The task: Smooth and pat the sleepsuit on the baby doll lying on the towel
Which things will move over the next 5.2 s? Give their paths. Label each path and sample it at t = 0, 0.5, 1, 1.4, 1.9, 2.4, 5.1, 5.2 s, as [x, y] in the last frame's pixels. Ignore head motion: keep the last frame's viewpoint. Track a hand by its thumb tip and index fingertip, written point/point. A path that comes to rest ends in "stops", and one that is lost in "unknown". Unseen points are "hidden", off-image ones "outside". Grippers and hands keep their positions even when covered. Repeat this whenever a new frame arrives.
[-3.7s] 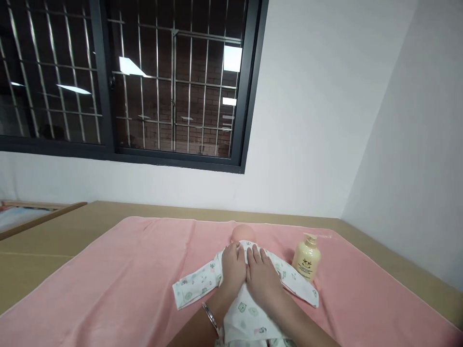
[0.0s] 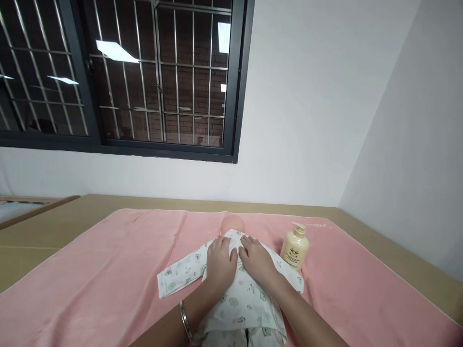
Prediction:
left hand: [231, 247]/[232, 240] [232, 247]/[234, 239] [232, 248]/[234, 239] [234, 248]/[234, 240] [232, 248]/[234, 239] [227, 248]/[230, 236] [276, 233]/[276, 229] [276, 226]/[278, 226]

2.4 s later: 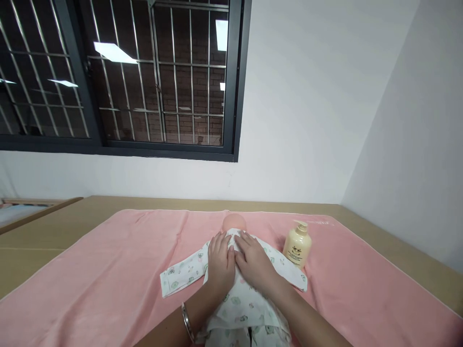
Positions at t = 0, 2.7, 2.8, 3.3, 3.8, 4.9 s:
left hand: [228, 246]/[231, 235] [277, 231]/[277, 227] [277, 224]/[279, 224] [276, 214]/[283, 220] [271, 219]/[280, 223] [213, 211]/[231, 209]

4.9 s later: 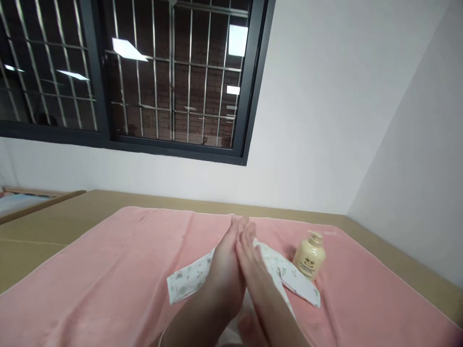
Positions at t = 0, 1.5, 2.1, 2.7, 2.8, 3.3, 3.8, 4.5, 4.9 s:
left hand: [235, 218]/[251, 216] [244, 226]/[241, 217] [240, 237]/[241, 236] [238, 244]/[238, 237] [237, 244]/[237, 237] [238, 251]/[245, 247] [241, 251]/[243, 245] [245, 248]/[242, 244] [245, 250]/[246, 250]
right hand: [233, 293]/[239, 236] [266, 254]/[271, 218] [243, 248]/[238, 237] [255, 252]/[246, 245] [251, 259]/[239, 253] [254, 254]/[248, 250] [251, 252]/[253, 243] [254, 251]/[256, 254] [255, 250]/[253, 249]

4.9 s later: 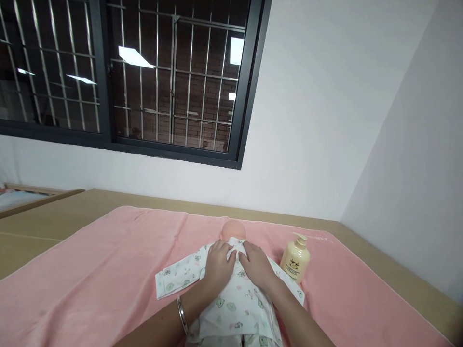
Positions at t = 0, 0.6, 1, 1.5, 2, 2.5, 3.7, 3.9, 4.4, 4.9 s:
right hand: [242, 250]/[241, 248] [241, 250]/[239, 239] [239, 251]/[239, 246] [239, 252]/[239, 252] [240, 251]/[239, 244] [241, 253]/[243, 251] [240, 252]/[240, 253] [241, 251]/[239, 246] [241, 252]/[238, 247] [241, 250]/[240, 252]

